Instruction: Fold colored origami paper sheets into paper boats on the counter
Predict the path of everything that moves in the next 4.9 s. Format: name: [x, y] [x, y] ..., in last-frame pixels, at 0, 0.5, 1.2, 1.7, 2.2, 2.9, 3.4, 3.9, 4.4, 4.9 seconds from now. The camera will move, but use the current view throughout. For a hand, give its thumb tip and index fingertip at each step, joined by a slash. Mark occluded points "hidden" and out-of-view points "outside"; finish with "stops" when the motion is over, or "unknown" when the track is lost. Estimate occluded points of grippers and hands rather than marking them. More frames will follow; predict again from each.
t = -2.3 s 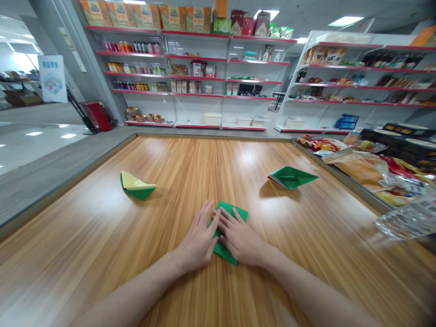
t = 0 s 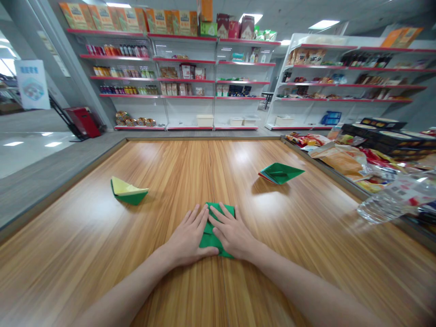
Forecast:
green origami paper: [217, 231] [214, 226] [217, 217] [209, 226] [209, 219] [212, 214] [211, 212] [210, 213] [205, 229] [202, 233]
left hand: [215, 249]/[212, 211] [208, 228]/[204, 209] [204, 220]/[205, 205] [201, 225]/[209, 222] [206, 250]/[205, 233] [206, 226]/[207, 215] [201, 216]/[199, 223] [197, 217]/[202, 215] [190, 221]/[202, 220] [193, 218]/[204, 214]
right hand: [214, 230]/[206, 214] [216, 225]/[227, 202] [222, 216]/[223, 212] [223, 231]/[208, 227] [217, 226]/[214, 227] [220, 220]/[216, 212] [221, 218]/[228, 196] [231, 213]/[225, 209] [233, 222]/[218, 214] [223, 231]/[218, 220]

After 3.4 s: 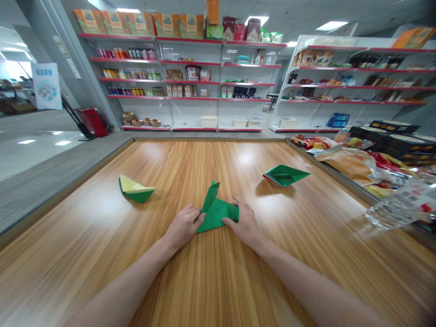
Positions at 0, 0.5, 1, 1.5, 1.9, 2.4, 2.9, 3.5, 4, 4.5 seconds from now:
green origami paper: [216, 212] [214, 213] [210, 229] [207, 232] [206, 234] [206, 242] [209, 244] [218, 229] [218, 231] [212, 222]
left hand: [206, 216]/[204, 222] [202, 216]/[207, 214] [196, 220]/[206, 219] [198, 217]/[209, 213] [200, 218]/[209, 221] [205, 230]/[216, 233] [199, 249]/[202, 249] [203, 221]/[209, 210] [210, 229]/[206, 214] [190, 214]/[198, 218]
right hand: [225, 218]/[232, 197] [236, 214]/[229, 210] [237, 223]/[222, 214] [227, 231]/[223, 220] [215, 245]/[211, 234] [217, 231]/[220, 234] [216, 236]/[221, 235] [221, 223]/[231, 213] [220, 227]/[231, 216] [236, 217]/[228, 221]

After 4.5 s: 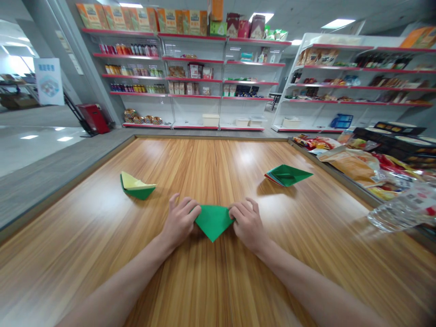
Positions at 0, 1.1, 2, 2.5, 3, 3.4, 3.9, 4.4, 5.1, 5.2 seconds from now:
left hand: [191, 212]/[199, 216] [203, 218]/[211, 214] [217, 224]/[220, 212] [218, 221]/[222, 212] [217, 221]/[221, 212] [219, 222]/[224, 215] [221, 223]/[225, 219] [219, 224]/[215, 224] [212, 226]/[215, 202] [209, 225]/[214, 201]
right hand: [238, 216]/[230, 219] [227, 216]/[223, 208] [221, 223]/[218, 215] [216, 235]/[212, 211] [216, 234]/[213, 209] [220, 230]/[213, 212] [221, 230]/[212, 217] [220, 231]/[217, 209] [228, 230]/[224, 199] [230, 229]/[224, 197]

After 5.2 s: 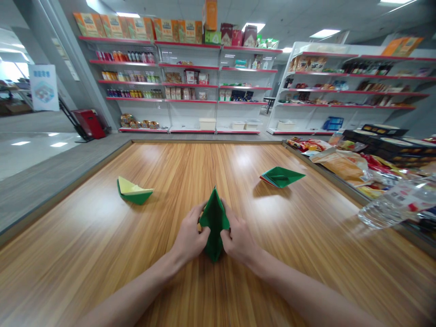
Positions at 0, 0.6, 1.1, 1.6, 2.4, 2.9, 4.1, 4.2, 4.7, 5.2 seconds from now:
green origami paper: [215, 224] [214, 238] [213, 253] [219, 231] [214, 232] [214, 237] [210, 234] [206, 227] [204, 230] [209, 229]
left hand: [206, 227]/[210, 203] [207, 229]/[205, 221] [209, 240]/[211, 232] [210, 232]/[215, 235] [213, 229]/[215, 211] [206, 226]/[208, 227] [206, 230]/[211, 220] [200, 220]/[201, 212] [196, 214]/[200, 211] [198, 233]/[210, 233]
right hand: [226, 230]/[220, 199] [225, 227]/[210, 216] [217, 248]/[214, 250] [221, 220]/[216, 216] [219, 218]/[216, 223] [217, 223]/[216, 231] [227, 224]/[221, 224] [226, 228]/[221, 229] [207, 258]/[204, 244] [210, 240]/[210, 236]

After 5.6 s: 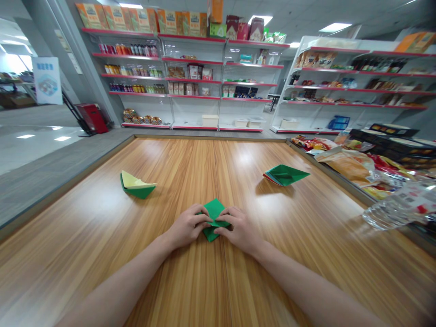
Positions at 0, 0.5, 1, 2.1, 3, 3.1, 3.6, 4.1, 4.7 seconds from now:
green origami paper: [214, 220] [214, 227] [213, 231] [212, 232] [204, 217] [201, 218] [201, 235] [203, 225] [214, 205]
left hand: [209, 222]/[215, 223] [207, 215]/[210, 219] [208, 214]/[211, 206] [211, 218]/[211, 212] [203, 203]/[204, 205] [202, 205]/[205, 207] [205, 222]/[210, 212] [209, 219]/[214, 205] [204, 206]/[209, 212]
right hand: [216, 230]/[216, 221] [222, 218]/[222, 222] [221, 219]/[220, 215] [216, 225]/[221, 217] [210, 247]/[201, 224] [214, 250]/[201, 228] [218, 237]/[204, 240] [214, 228]/[212, 229] [223, 211]/[219, 212]

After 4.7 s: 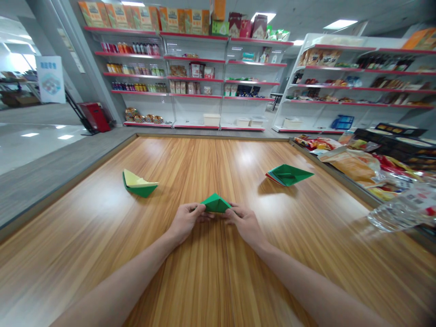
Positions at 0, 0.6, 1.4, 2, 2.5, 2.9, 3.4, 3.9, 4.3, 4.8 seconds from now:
green origami paper: [216, 204] [218, 210] [221, 211] [218, 220] [218, 213] [219, 221] [217, 230] [219, 234] [219, 245] [215, 230]
left hand: [207, 205]/[211, 212] [212, 213]/[214, 201] [220, 226]/[221, 202] [215, 219]/[218, 201] [209, 211]/[212, 210] [210, 219]/[215, 222] [218, 219]/[221, 218] [221, 220]/[223, 222] [222, 219]/[219, 228] [203, 202]/[202, 210]
right hand: [226, 210]/[222, 212] [228, 210]/[229, 201] [222, 219]/[218, 208] [225, 217]/[220, 204] [226, 216]/[222, 202] [217, 226]/[217, 209] [221, 221]/[220, 227] [224, 220]/[227, 233] [223, 223]/[231, 238] [232, 213]/[225, 217]

